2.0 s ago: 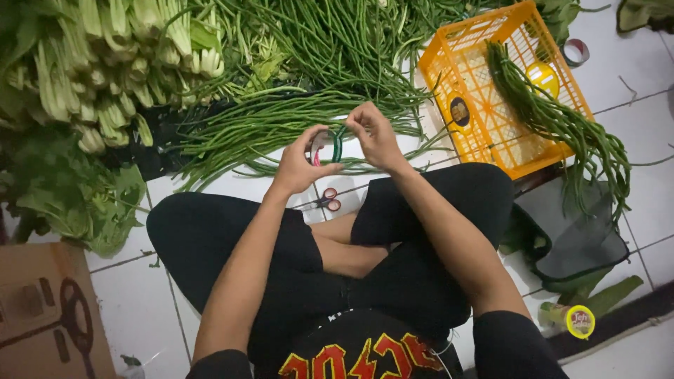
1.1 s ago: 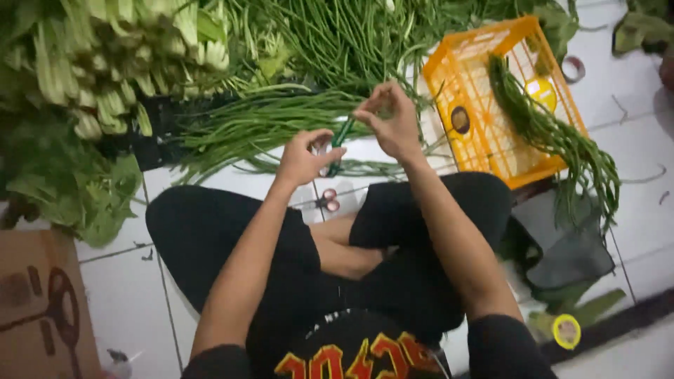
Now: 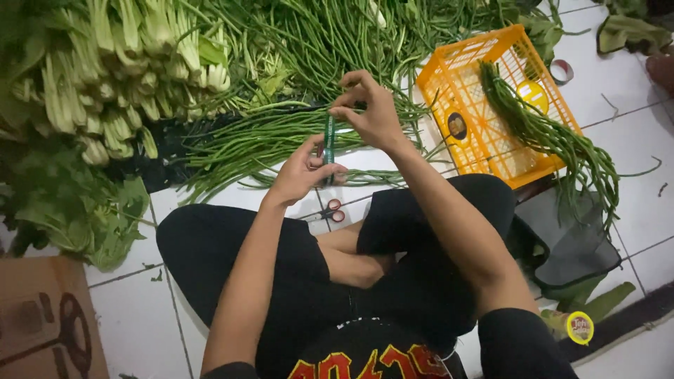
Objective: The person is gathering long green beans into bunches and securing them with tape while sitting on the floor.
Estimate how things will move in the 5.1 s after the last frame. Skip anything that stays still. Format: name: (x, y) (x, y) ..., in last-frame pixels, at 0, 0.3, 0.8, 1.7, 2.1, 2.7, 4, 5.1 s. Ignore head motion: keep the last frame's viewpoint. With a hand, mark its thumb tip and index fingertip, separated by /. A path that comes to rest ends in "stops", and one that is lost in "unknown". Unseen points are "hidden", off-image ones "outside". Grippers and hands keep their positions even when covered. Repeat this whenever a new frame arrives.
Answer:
roll of green tape: (323, 165) (318, 166) (308, 167) (304, 164) (307, 162) (314, 164) (315, 172) (332, 184)
red-handled scissors: (325, 213) (325, 213) (325, 213) (345, 186) (356, 144) (348, 148) (329, 213) (332, 211)
strip of green tape: (330, 131) (324, 125) (312, 138) (300, 131) (304, 128) (316, 135) (320, 149) (346, 160)
left hand: (334, 169)/(333, 140) (331, 165)/(329, 136) (321, 163)/(317, 139) (314, 153)/(303, 129) (318, 157)/(308, 131) (326, 164)/(318, 137) (326, 181)/(316, 145) (338, 193)/(349, 165)
right hand: (330, 112)/(340, 82) (327, 109)/(334, 77) (325, 108)/(334, 91) (357, 192)/(346, 183) (373, 158)/(367, 142) (363, 162)/(355, 144) (346, 217)/(343, 211) (345, 150)/(344, 125)

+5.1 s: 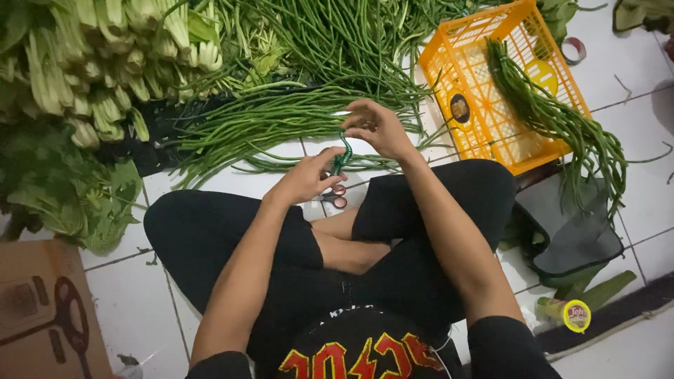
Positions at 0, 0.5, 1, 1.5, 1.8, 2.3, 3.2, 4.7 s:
roll of green tape: (331, 169) (312, 189) (293, 187) (278, 186) stops
strip of green tape: (347, 145) (345, 133) (352, 117) (358, 111) (353, 112) (351, 113) hidden hidden
small bunch of long green beans: (354, 163) (354, 163) (354, 163) (354, 163) (354, 163) (354, 163) (359, 145) (319, 143)
left hand: (337, 179)/(349, 150) (324, 191)/(327, 146) (296, 202)/(297, 183) (281, 174)/(289, 152) (293, 176)/(289, 156) (295, 182)/(290, 153) (362, 141)/(363, 137) (314, 103)/(314, 125)
right hand: (345, 135)/(345, 108) (359, 122)/(366, 105) (368, 115)/(381, 100) (367, 120)/(376, 100) (360, 123)/(368, 101) (358, 128)/(366, 103) (334, 133)/(336, 118) (316, 95)/(312, 73)

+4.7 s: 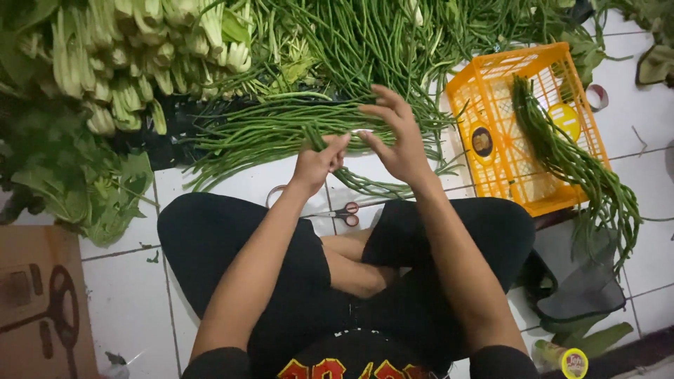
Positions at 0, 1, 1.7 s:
strip of green tape: hidden (272, 88) (280, 101)
left hand: (346, 135)/(343, 157) (350, 155)/(345, 148) (358, 165)/(346, 171)
right hand: (355, 132)/(354, 110) (316, 135)/(314, 134) (312, 138)/(320, 140)

